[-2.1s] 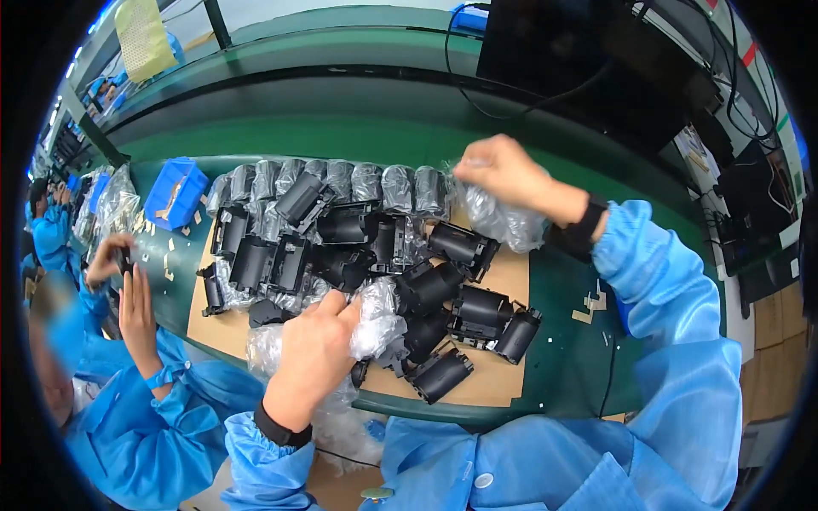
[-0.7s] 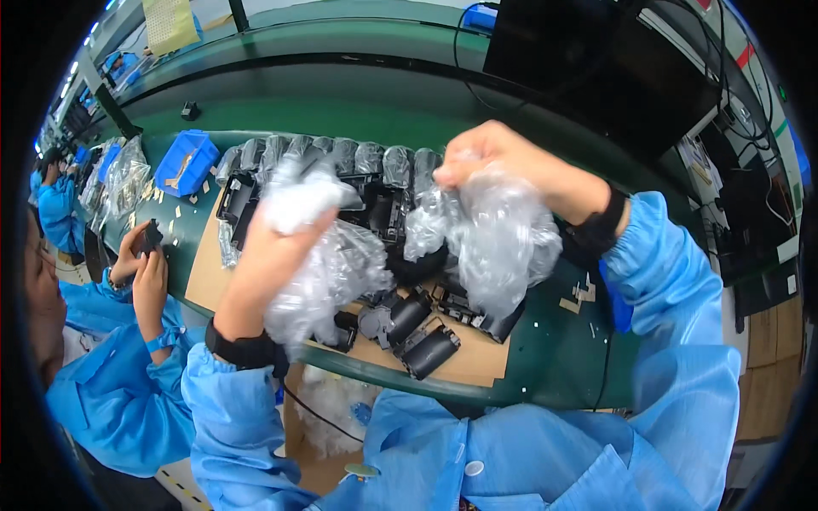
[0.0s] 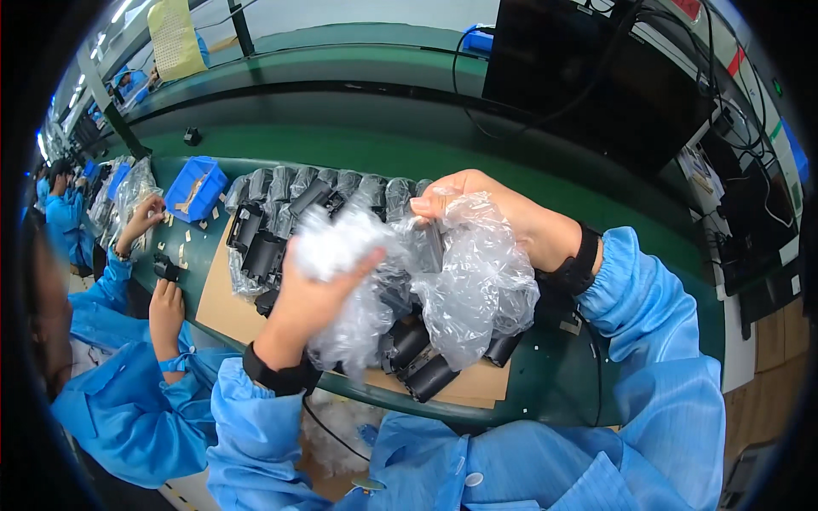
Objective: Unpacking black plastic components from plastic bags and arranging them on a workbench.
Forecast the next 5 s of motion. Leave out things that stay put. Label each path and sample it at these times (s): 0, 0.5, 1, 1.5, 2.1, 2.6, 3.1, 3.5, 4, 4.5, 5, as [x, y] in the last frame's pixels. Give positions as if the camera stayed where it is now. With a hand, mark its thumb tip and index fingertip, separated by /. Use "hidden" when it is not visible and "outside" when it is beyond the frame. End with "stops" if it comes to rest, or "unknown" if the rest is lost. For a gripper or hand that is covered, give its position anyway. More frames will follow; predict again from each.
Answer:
bunch of clear plastic bags: [343, 281] [314, 284] [321, 301] [290, 305] [297, 311] [323, 292] [315, 293] [322, 316] [288, 293] [257, 336] [324, 307]
bunch of clear plastic bags: [476, 278] [487, 298] [476, 292] [540, 287] [471, 316] [546, 264] [528, 260] [477, 284] [490, 248] [497, 236] [485, 231]
black plastic component: [390, 281] [383, 247] [390, 247] [335, 265] [347, 251] [403, 258] [378, 232] [388, 285] [413, 272] [398, 308] [398, 308]
black plastic component: [422, 245] [432, 255] [444, 267] [458, 282] hidden hidden hidden hidden hidden hidden hidden
left hand: [370, 268]/[362, 242] [321, 217]/[334, 228] [298, 242]/[325, 237] [299, 217]/[322, 223] [285, 218]/[302, 209] [361, 274]/[344, 233] [340, 242]/[341, 234] [339, 261]/[353, 255] [282, 232]/[294, 251] [269, 320]/[259, 299] [303, 315]/[307, 287]
right hand: [410, 206]/[419, 227] [430, 292]/[427, 243] [420, 252]/[416, 233] [472, 216]/[497, 222] [404, 271]/[418, 248] [482, 190]/[488, 194] [454, 263]/[462, 213] [412, 283]/[414, 259] [463, 190]/[474, 179] [435, 210]/[469, 193] [442, 202]/[443, 195]

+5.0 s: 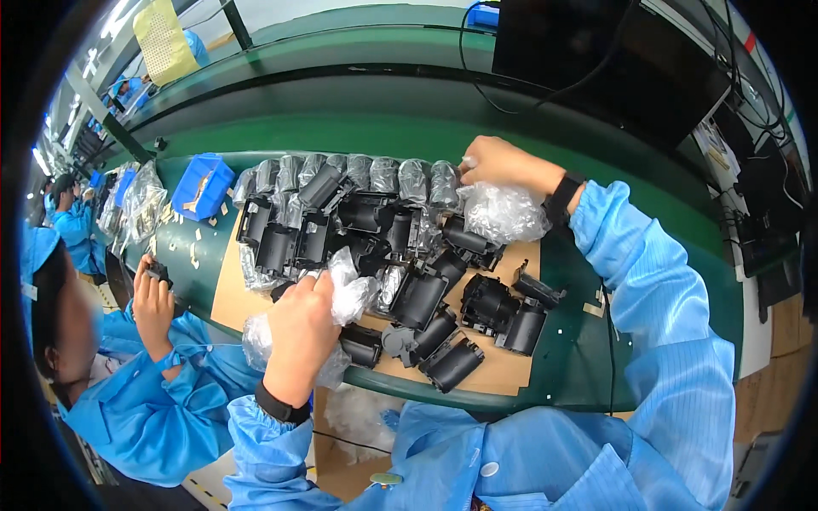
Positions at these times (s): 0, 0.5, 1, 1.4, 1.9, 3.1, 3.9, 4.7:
bunch of clear plastic bags: [339, 300] [338, 307] [352, 304] [314, 290] [300, 293] [288, 291] [294, 270] [272, 245]
bunch of clear plastic bags: [504, 211] [504, 210] [551, 207] [580, 166] [573, 212] [534, 213] [502, 210] [508, 201]
black plastic component: [470, 189] [450, 185] [434, 234] [454, 255] [449, 246] [440, 245] stops
black plastic component: hidden hidden hidden [343, 270] [334, 281] [343, 278] [331, 270] [324, 235]
left hand: [318, 310]/[320, 280] [320, 305]/[320, 303] [326, 300]/[329, 295] [313, 286]/[318, 270] [311, 276]/[313, 248] [298, 265]/[302, 245] [282, 233]/[287, 185] [265, 210]/[277, 187]
right hand: [457, 183]/[458, 175] [459, 164]/[462, 166] [480, 163]/[482, 167] [568, 60]/[550, 104] [501, 189]/[496, 145] [469, 182]/[469, 174] [435, 185]/[427, 180] [447, 176]/[445, 167]

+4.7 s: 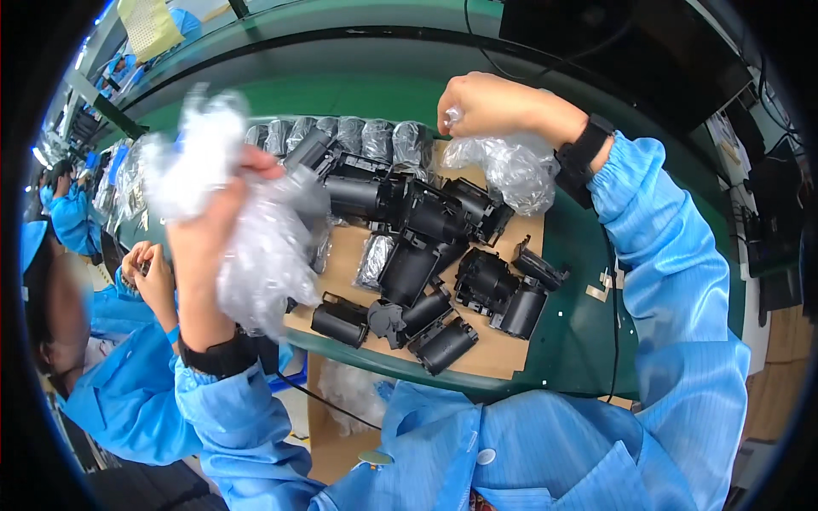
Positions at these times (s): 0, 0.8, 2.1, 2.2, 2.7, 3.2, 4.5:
bunch of clear plastic bags: [243, 217] [283, 228] [381, 253] [372, 247] [284, 262] [246, 262] [219, 276]
bunch of clear plastic bags: [511, 169] [489, 190] [543, 151] [554, 162] [559, 147] [600, 107] [441, 136]
black plastic component: [409, 144] [409, 144] [442, 158] [439, 152] [442, 183] [458, 213] hidden
black plastic component: [373, 261] [373, 261] hidden hidden [362, 258] [339, 265] [351, 262]
left hand: [235, 178]/[248, 151] [228, 210]/[235, 179] [353, 253]/[353, 250] [349, 250]/[353, 237] [312, 220]/[308, 195] [233, 221]/[265, 188] [224, 250]/[214, 244]
right hand: [445, 137]/[442, 129] [430, 171]/[432, 161] [437, 102]/[478, 110] [438, 106]/[477, 117] [454, 111]/[470, 122] [535, 50]/[517, 51] [351, 108]/[361, 102]

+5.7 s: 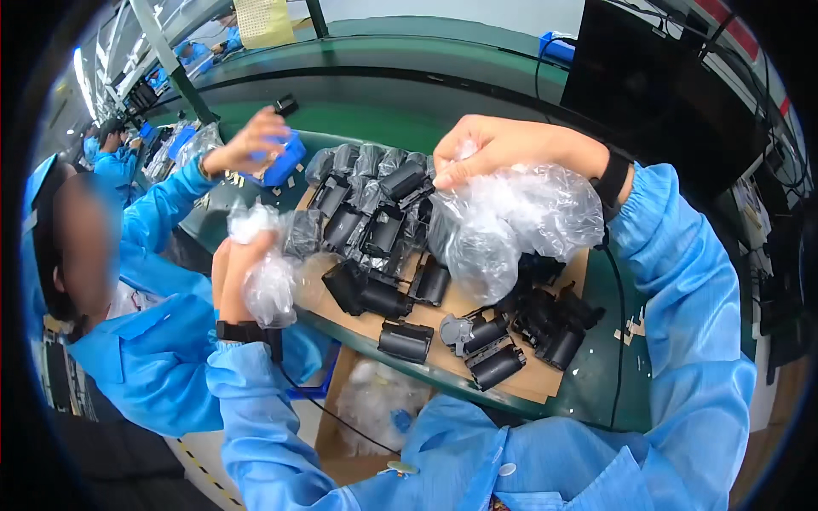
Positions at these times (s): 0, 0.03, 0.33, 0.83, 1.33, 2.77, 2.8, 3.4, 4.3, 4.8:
bunch of clear plastic bags: [266, 268] [264, 269] [258, 275] [270, 277] [293, 293] [295, 285] [290, 287] [332, 291] [265, 295] [277, 214]
bunch of clear plastic bags: [534, 211] [533, 213] [512, 235] [418, 263] [477, 236] [543, 201] [540, 207] [502, 269] [476, 190] [446, 263]
black plastic component: [302, 234] [300, 238] [292, 250] [295, 234] [350, 248] hidden hidden hidden hidden hidden
left hand: [249, 228]/[258, 224] [249, 231]/[258, 227] [250, 239]/[255, 235] [265, 226]/[269, 223] [291, 235]/[294, 237] [300, 232]/[308, 224] [299, 236]/[308, 228] [321, 221]/[341, 222] [249, 219]/[257, 195] [423, 272]/[364, 182]
right hand: [431, 196]/[454, 201] [431, 196]/[454, 203] [433, 215]/[444, 201] [321, 217]/[328, 225] [356, 190]/[378, 185] [472, 178]/[470, 172] [466, 185]/[462, 175] [406, 210]/[400, 195] [399, 133]/[404, 140] [312, 193]/[326, 197]

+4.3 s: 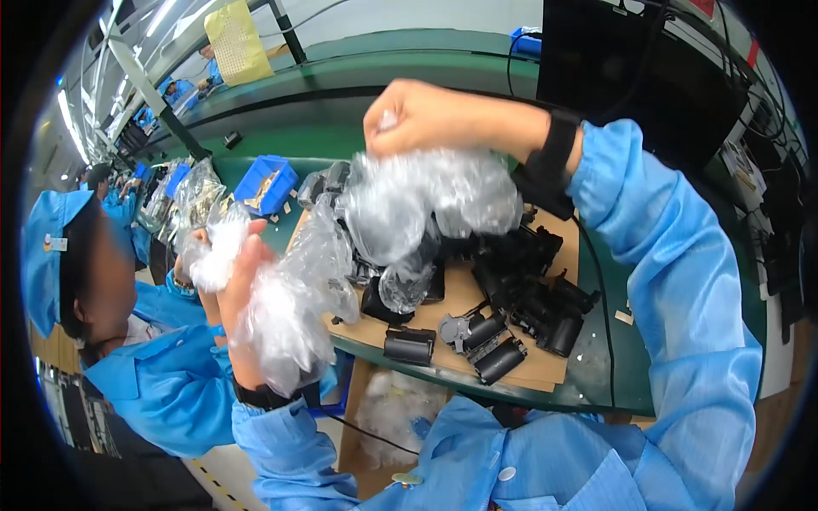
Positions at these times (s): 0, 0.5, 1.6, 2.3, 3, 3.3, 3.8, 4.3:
bunch of clear plastic bags: [268, 307] [271, 234] outside hidden hidden outside [592, 443] [306, 449]
bunch of clear plastic bags: [441, 194] [409, 259] hidden hidden hidden hidden hidden hidden
left hand: [249, 241]/[254, 220] [398, 271]/[342, 200] outside outside unknown
right hand: [366, 154]/[373, 159] [293, 213]/[305, 215] outside unknown

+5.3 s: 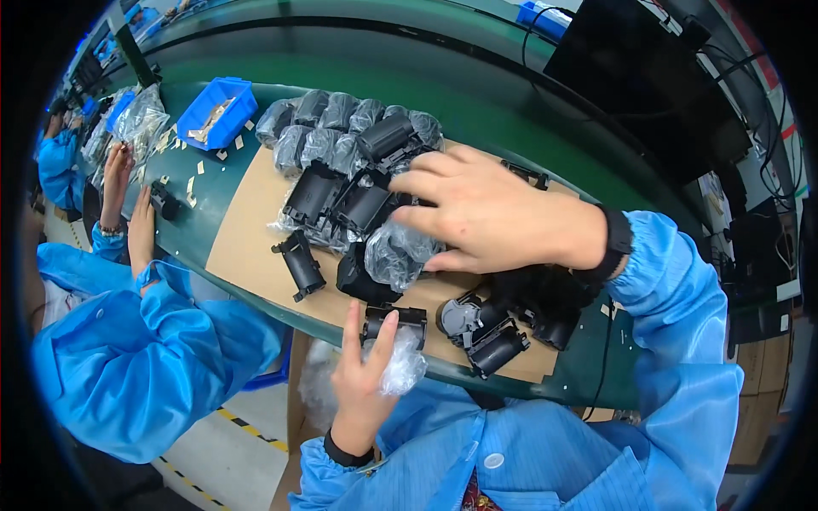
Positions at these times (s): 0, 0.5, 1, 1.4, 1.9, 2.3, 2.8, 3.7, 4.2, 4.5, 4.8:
bunch of clear plastic bags: [399, 364] [387, 333] [288, 374] [329, 315] [330, 321] [247, 353] [195, 264] [85, 408] hidden [66, 158] [191, 207]
bagged black plastic component: [399, 253] [393, 259] [408, 217] [385, 229] [360, 232] [423, 188] [412, 161] [631, 231] [620, 51] [360, 147] [396, 170]
left hand: [390, 352]/[384, 317] [381, 333]/[369, 294] [307, 350]/[256, 286] [330, 296]/[320, 248] [319, 304]/[328, 274] [231, 334]/[220, 305] [190, 229]/[184, 210] [97, 401]/[90, 365] unknown
right hand: [438, 264]/[397, 220] [383, 255]/[383, 239] [369, 173]/[367, 174] [380, 179]/[349, 160] [388, 213]/[379, 203] [395, 107]/[415, 105] [360, 102]/[382, 102] [621, 200]/[586, 165] unknown

